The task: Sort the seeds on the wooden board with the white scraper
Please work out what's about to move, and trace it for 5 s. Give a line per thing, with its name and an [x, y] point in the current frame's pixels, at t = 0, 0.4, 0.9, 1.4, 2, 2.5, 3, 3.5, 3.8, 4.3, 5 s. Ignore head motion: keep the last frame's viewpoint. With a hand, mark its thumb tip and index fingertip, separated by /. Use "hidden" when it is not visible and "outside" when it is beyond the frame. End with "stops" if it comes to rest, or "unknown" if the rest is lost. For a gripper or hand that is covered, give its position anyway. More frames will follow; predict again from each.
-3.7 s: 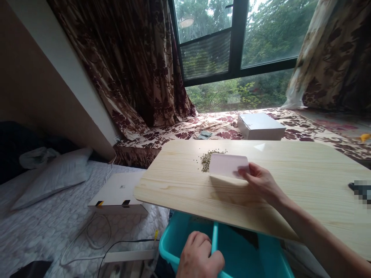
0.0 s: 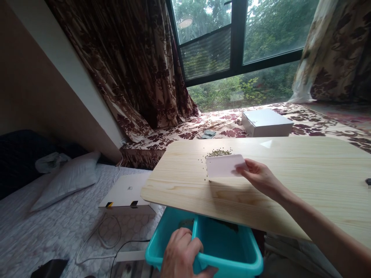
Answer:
white plastic scraper: [225, 166] [228, 171] [223, 182] [223, 170] [225, 188] [233, 162] stops
teal two-compartment plastic bin: [202, 242] [200, 242] [195, 241] [194, 241] [195, 242] [208, 244] stops
left hand: [208, 267]/[197, 255] [206, 267]/[196, 255] [199, 262]/[193, 256] [198, 262]/[192, 254] [201, 264]/[193, 254] [223, 276]/[204, 257] [224, 276]/[204, 258] [220, 275]/[204, 258] [218, 272]/[203, 258] stops
right hand: [234, 167]/[234, 168] [236, 170]/[236, 171] [233, 180]/[232, 180] [233, 173]/[232, 173] [236, 183]/[234, 184] [241, 163]/[241, 164] stops

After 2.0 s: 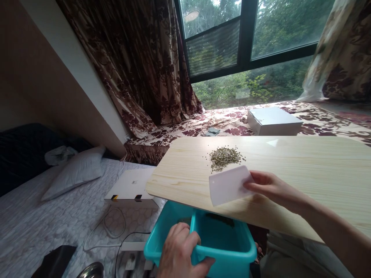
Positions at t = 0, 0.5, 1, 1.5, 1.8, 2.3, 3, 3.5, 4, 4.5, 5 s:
white plastic scraper: [231, 185] [240, 160] [239, 162] [237, 162] [238, 161] [238, 161] [238, 161] [236, 162] [242, 165] [240, 169] [238, 163]
teal two-compartment plastic bin: [199, 236] [211, 239] [212, 240] [211, 240] [212, 240] [212, 241] [212, 241] [213, 241] [212, 241] stops
left hand: [204, 258]/[197, 248] [227, 271]/[207, 251] [227, 271]/[208, 253] [223, 269]/[207, 252] [221, 266]/[207, 252] [219, 266]/[207, 252] [220, 268]/[208, 253] [220, 266]/[208, 251] [219, 266]/[208, 251] [217, 264]/[206, 252] [216, 263]/[205, 250]
right hand: [243, 181]/[240, 182] [248, 161]/[248, 162] [248, 163]/[248, 163] [246, 163]/[246, 164] [246, 162]/[246, 163] [246, 162]/[246, 164] [246, 163]/[246, 165] [245, 164]/[245, 165] [251, 167]/[251, 167] [249, 168]/[248, 169] [248, 163]/[247, 164]

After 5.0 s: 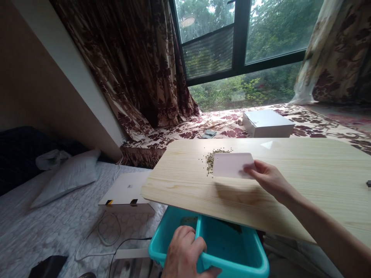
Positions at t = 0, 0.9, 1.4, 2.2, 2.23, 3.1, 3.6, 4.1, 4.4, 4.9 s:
white plastic scraper: [233, 165] [226, 170] [237, 164] [225, 164] [225, 164] [230, 173] [222, 171] [228, 173] [224, 168] [219, 170]
teal two-compartment plastic bin: [205, 243] [201, 242] [201, 241] [201, 239] [200, 240] [201, 240] [195, 239] [196, 240] [194, 239] [193, 239]
left hand: [212, 268]/[200, 255] [207, 266]/[197, 254] [209, 267]/[197, 252] [211, 265]/[197, 252] [210, 265]/[197, 252] [206, 265]/[195, 253] [201, 264]/[191, 252] [205, 264]/[191, 250] [202, 263]/[191, 251] [199, 262]/[189, 251]
right hand: [242, 165]/[241, 166] [234, 170]/[232, 170] [244, 166]/[243, 166] [232, 163]/[231, 164] [232, 163]/[231, 164] [240, 175]/[238, 175] [229, 171]/[229, 172] [237, 176]/[238, 176] [231, 169]/[231, 168] [226, 169]/[226, 169]

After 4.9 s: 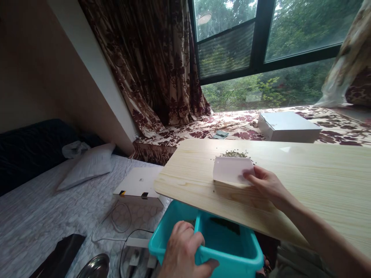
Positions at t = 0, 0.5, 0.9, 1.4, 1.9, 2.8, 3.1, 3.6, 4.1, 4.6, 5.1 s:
white plastic scraper: [234, 171] [223, 180] [262, 162] [275, 163] [275, 163] [262, 168] [260, 167] [269, 183] [263, 185] [259, 194] [276, 198]
teal two-compartment plastic bin: [203, 238] [192, 241] [202, 243] [226, 245] [225, 245] [222, 247] [222, 245] [222, 244] [218, 239] [207, 240] [215, 243]
left hand: [208, 262]/[199, 249] [193, 262]/[187, 253] [201, 263]/[197, 258] [217, 247]/[221, 259] [220, 251]/[220, 258] outside/[217, 257] [236, 277]/[217, 255] [234, 272]/[217, 253] [212, 245]/[212, 252] [212, 267]/[202, 252] [221, 272]/[210, 255]
right hand: [242, 171]/[240, 172] [233, 179]/[231, 179] [274, 167]/[273, 166] [285, 166]/[285, 166] [286, 165]/[286, 165] [273, 167]/[273, 168] [270, 167]/[269, 168] [283, 185]/[276, 185] [280, 194]/[272, 191] [275, 204]/[271, 198] [294, 209]/[287, 200]

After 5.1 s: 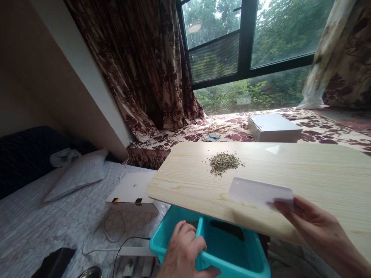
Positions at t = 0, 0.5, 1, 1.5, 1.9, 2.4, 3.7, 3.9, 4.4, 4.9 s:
white plastic scraper: [260, 195] [239, 170] [242, 170] [242, 172] [242, 172] [237, 175] [236, 170] [233, 172] [237, 178] [236, 179]
right hand: [274, 204]/[269, 197] [248, 173]/[247, 174] [251, 173]/[250, 174] [253, 176]/[250, 175] [253, 176]/[251, 177] [245, 178]/[246, 178] [244, 174]/[242, 175] [242, 175]/[241, 177] [247, 181]/[246, 180] [244, 181]/[244, 179]

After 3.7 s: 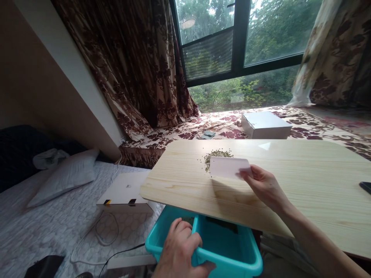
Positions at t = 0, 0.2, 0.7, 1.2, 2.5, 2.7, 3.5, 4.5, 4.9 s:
white plastic scraper: [230, 168] [228, 170] [232, 176] [230, 177] [225, 199] [234, 171] [235, 168] [228, 173] [228, 173]
teal two-compartment plastic bin: [201, 242] [202, 242] [203, 243] [205, 244] [198, 241] [198, 241] [199, 241] [212, 245] [214, 246]
left hand: [207, 263]/[198, 251] [208, 267]/[199, 252] [211, 268]/[201, 252] [211, 268]/[197, 247] [203, 271]/[192, 252] [203, 271]/[191, 250] [206, 274]/[193, 251] outside/[206, 254] [227, 276]/[210, 253]
right hand: [238, 171]/[237, 172] [236, 172]/[235, 174] [241, 179]/[240, 177] [238, 178]/[238, 176] [237, 192]/[233, 193] [243, 174]/[242, 174] [242, 170]/[243, 170] [236, 175]/[235, 175] [237, 175]/[235, 175]

